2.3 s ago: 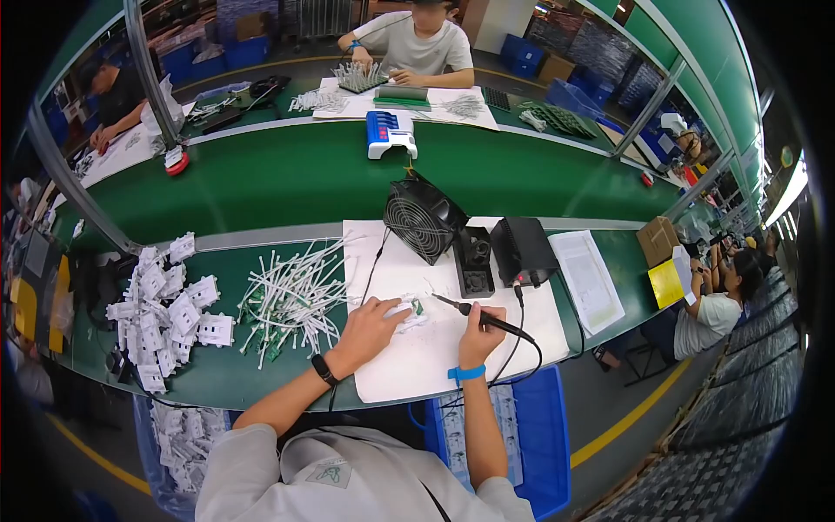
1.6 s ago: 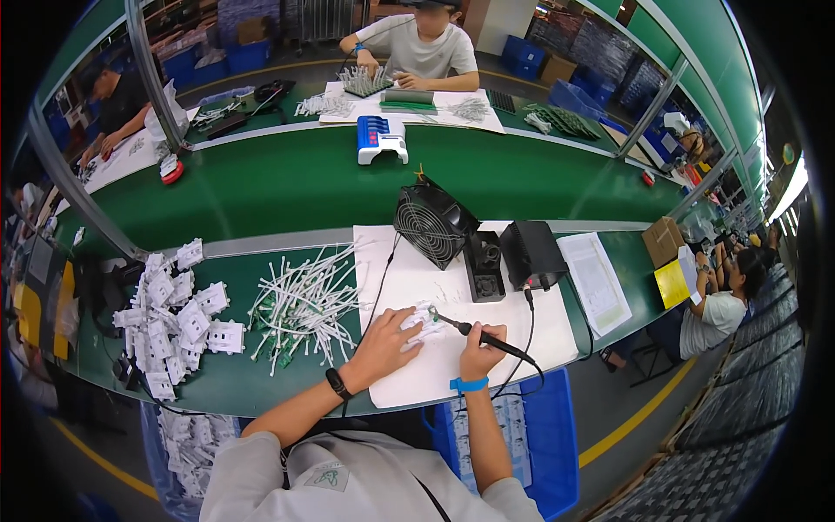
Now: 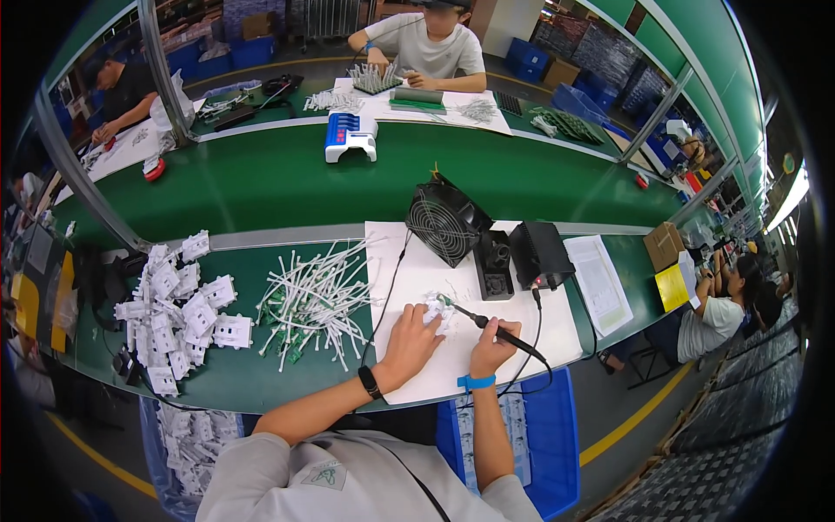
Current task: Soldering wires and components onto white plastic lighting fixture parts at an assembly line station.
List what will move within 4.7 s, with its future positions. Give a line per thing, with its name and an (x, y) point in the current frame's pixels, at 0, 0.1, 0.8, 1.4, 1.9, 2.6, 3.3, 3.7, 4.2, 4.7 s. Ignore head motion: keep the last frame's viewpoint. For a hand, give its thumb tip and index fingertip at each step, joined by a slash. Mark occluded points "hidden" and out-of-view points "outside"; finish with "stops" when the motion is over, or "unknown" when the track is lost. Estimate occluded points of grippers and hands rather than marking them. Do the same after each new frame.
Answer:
black soldering iron: (491, 326) (491, 327) (491, 328) (489, 326) (543, 294) (519, 262) (512, 258) stops
white plastic fixture part: (438, 312) (439, 312) hidden hidden (436, 309) (431, 313) (162, 248) (131, 239) stops
white plastic fixture part: (194, 245) (194, 245) (194, 245) (194, 245) (194, 245) (194, 245) (194, 245) (194, 245) (205, 231) (213, 228)
small green circuit board with white wire: hidden hidden hidden hidden hidden hidden hidden hidden (341, 312) (357, 278)
right hand: (487, 317)/(491, 325) (491, 317)/(494, 326) (487, 316)/(489, 325) (488, 316)/(490, 325) (542, 284)/(540, 293) (507, 258)/(521, 256) (493, 324)/(488, 321) (491, 326)/(485, 325) (345, 318)/(348, 307) (359, 280)/(362, 274)

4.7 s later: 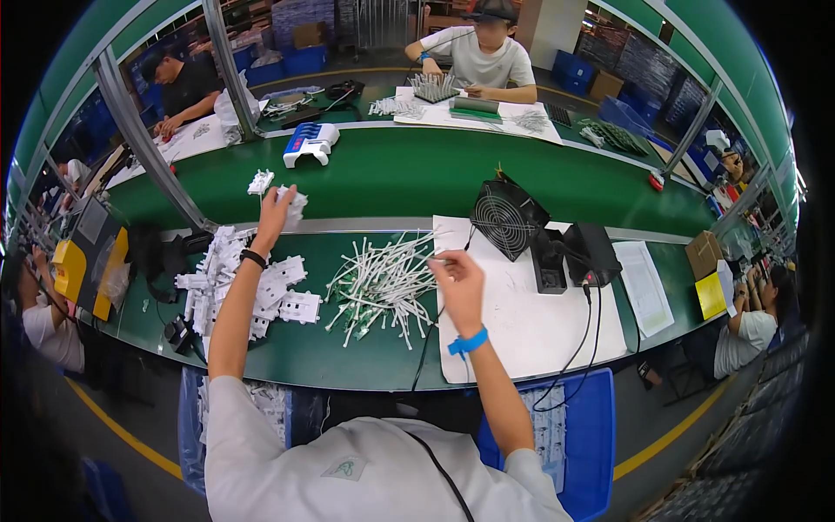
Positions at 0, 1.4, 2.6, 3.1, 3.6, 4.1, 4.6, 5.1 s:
black soldering iron: (569, 253) (569, 253) (569, 253) (571, 258) (573, 261) (579, 263) (568, 293) (540, 295)
white plastic fixture part: (291, 209) (399, 298) (438, 288) (464, 321) (488, 314) (490, 311) (490, 292) (484, 289)
small green circuit board with white wire: (432, 261) (421, 291) (447, 280) (473, 315) (496, 310) (495, 307) (492, 288) (486, 287)
left hand: (294, 186)/(288, 193) (410, 298)/(407, 284) (441, 285)/(433, 270) (469, 319)/(462, 301) (493, 313)/(485, 295) (493, 309)/(486, 292) (490, 302)/(487, 276) (467, 308)/(484, 286)
right hand: (434, 263)/(437, 258) (421, 297)/(428, 293) (529, 284)/(529, 281) (563, 251)/(570, 256) (561, 253)/(564, 254) (575, 251)/(575, 255) (555, 281)/(559, 283) (535, 290)/(539, 292)

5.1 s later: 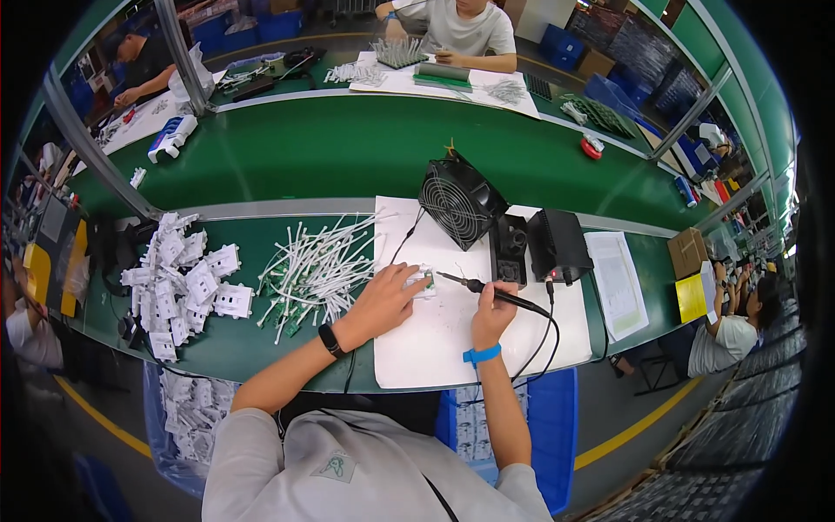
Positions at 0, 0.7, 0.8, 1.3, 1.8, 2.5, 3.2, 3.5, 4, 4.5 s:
black soldering iron: (489, 291) (480, 284) (479, 285) (490, 295) (486, 298) (498, 296) (484, 293) (472, 290) stops
small green circuit board with white wire: (429, 278) (428, 277) (428, 277) (428, 281) (427, 283) (427, 277) (436, 262) (436, 264) (437, 263) hidden
left hand: (407, 300)/(426, 277) (407, 300)/(427, 276) (407, 300)/(426, 277) (403, 299)/(424, 275) (402, 301)/(427, 277) (406, 299)/(424, 277) (430, 302)/(428, 277) stops
right hand: (487, 282)/(491, 285) (478, 277)/(481, 282) (478, 278)/(481, 282) (490, 285)/(491, 289) (480, 288)/(484, 295) (494, 287)/(496, 293) (480, 283)/(485, 291) (466, 282)/(472, 288) (460, 280)/(468, 286) (473, 276)/(477, 287)

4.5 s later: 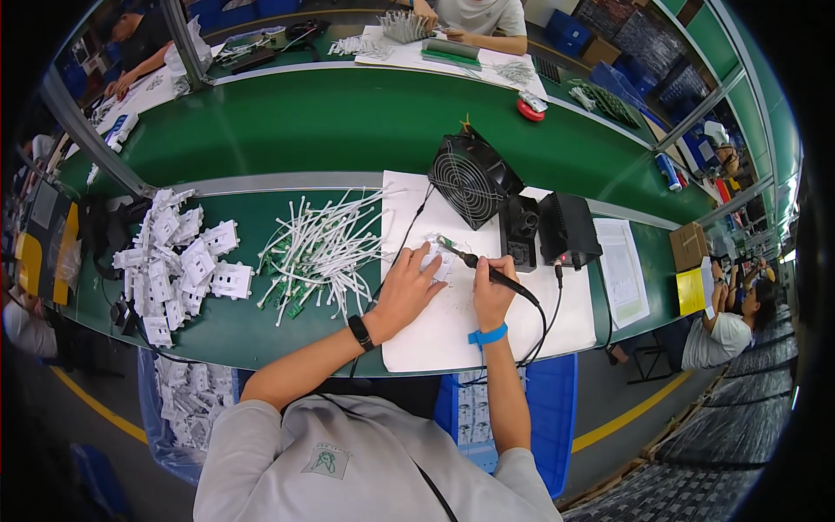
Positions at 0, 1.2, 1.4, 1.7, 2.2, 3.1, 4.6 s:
black soldering iron: (485, 268) (497, 271) (501, 273) (553, 281) (548, 229) stops
white plastic fixture part: hidden (437, 257) (438, 257) (438, 257) (439, 257) (441, 257) (456, 260)
right hand: (482, 257)/(486, 268) (494, 260)/(498, 269) (498, 262)/(501, 271) (553, 265)/(549, 276) (539, 214)/(539, 223) (528, 259)/(531, 277) (471, 274)/(474, 264)

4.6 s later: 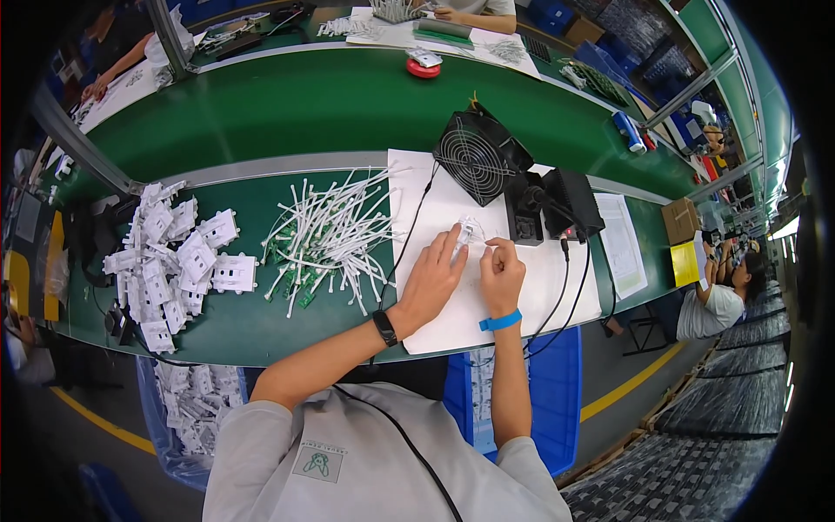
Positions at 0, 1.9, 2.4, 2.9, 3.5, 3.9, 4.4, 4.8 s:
white plastic fixture part: (467, 236) (466, 236) (460, 237) (473, 236) (498, 258) (511, 279) (504, 292) (366, 183)
left hand: (448, 269)/(460, 244) (448, 270)/(461, 246) (446, 268)/(460, 245) (428, 255)/(464, 230) (423, 268)/(448, 232) (443, 254)/(450, 246) (420, 262)/(455, 272) (344, 201)/(334, 162)
right hand: (482, 250)/(484, 240) (475, 249)/(479, 239) (492, 245)/(498, 259) (504, 244)/(508, 266) stops

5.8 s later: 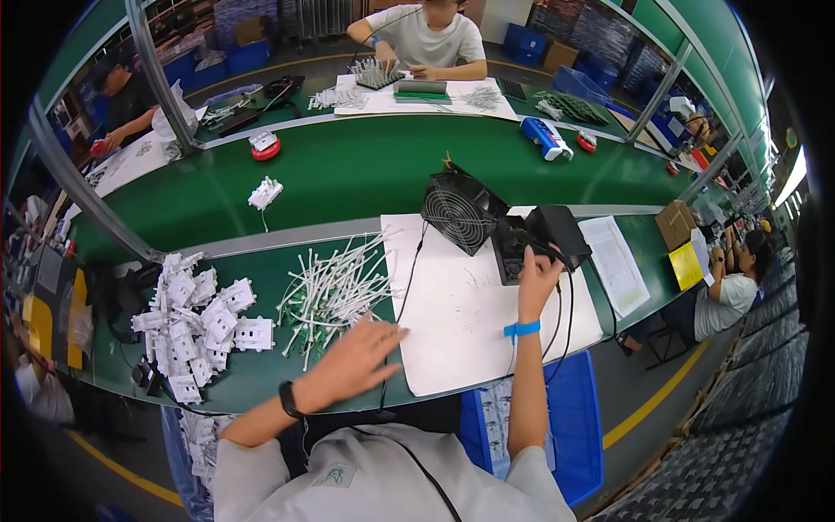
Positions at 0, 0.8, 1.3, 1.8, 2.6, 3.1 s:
black soldering iron: (538, 245) (569, 284) (503, 304) (499, 310) (520, 306) (549, 281)
left hand: (398, 370)/(407, 331) (427, 402)/(444, 366) (423, 403)/(445, 367) unknown
right hand: (530, 249)/(546, 245) (559, 273)/(560, 273) (499, 297)/(504, 299) (489, 303)/(496, 303) (518, 302)/(521, 302) (545, 273)/(546, 275)

